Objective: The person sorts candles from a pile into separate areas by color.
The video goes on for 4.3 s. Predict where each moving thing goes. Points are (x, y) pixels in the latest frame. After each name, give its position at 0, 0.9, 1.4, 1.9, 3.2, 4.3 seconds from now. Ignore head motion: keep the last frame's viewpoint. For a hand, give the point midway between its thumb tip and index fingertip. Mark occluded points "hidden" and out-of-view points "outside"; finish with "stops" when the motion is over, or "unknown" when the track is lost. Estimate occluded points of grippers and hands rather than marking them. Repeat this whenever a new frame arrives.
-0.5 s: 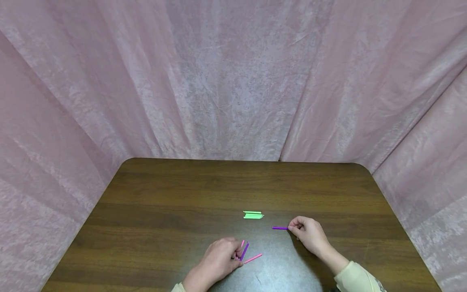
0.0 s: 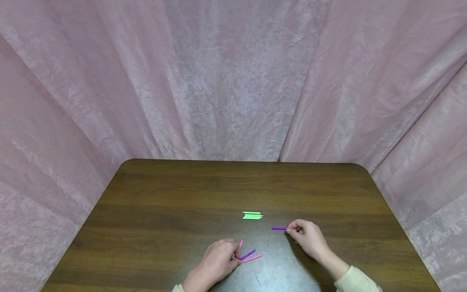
purple candle: (247, 255) (250, 257) (251, 254) (254, 249) (263, 237) (271, 232)
left hand: (237, 260) (237, 257) (239, 254) (242, 249) (251, 237) (260, 232)
right hand: (285, 230) (282, 237) (280, 241) (277, 245) (263, 259) (259, 260)

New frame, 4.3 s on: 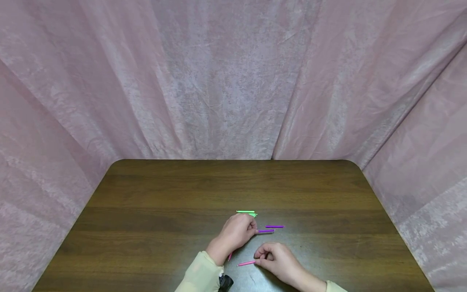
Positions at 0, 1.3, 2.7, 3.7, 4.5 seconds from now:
purple candle: (265, 231) (274, 229) stops
left hand: (254, 231) (263, 228) (260, 228) (255, 235) (244, 242)

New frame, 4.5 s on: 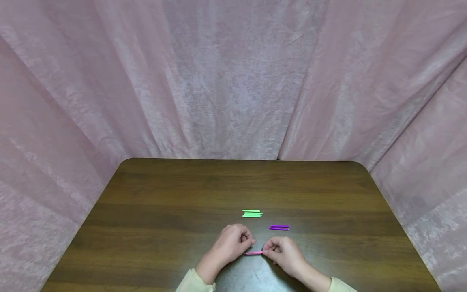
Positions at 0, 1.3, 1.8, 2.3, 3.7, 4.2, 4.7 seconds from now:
pink candle: (254, 253) (245, 240) (235, 232) (230, 229) (227, 227) (227, 228) (228, 234)
left hand: (249, 241) (241, 250) (239, 254) (240, 256) (236, 254) (234, 255) (232, 256)
right hand: (261, 251) (251, 238) (243, 233) (237, 229) stops

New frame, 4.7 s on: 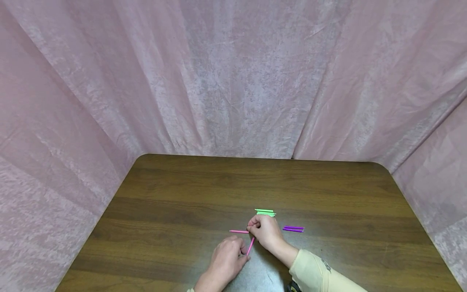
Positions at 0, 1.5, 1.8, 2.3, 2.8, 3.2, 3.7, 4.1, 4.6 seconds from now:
pink candle: (251, 247) (253, 250) (250, 247) (249, 244) (246, 239) (244, 235) (243, 232) stops
left hand: (244, 255) (242, 252) (239, 249) (237, 245) (235, 240) (233, 236) (232, 233) (231, 231) (230, 228)
right hand: (247, 227) (255, 233) (258, 234) (261, 239) (262, 244) (262, 248) stops

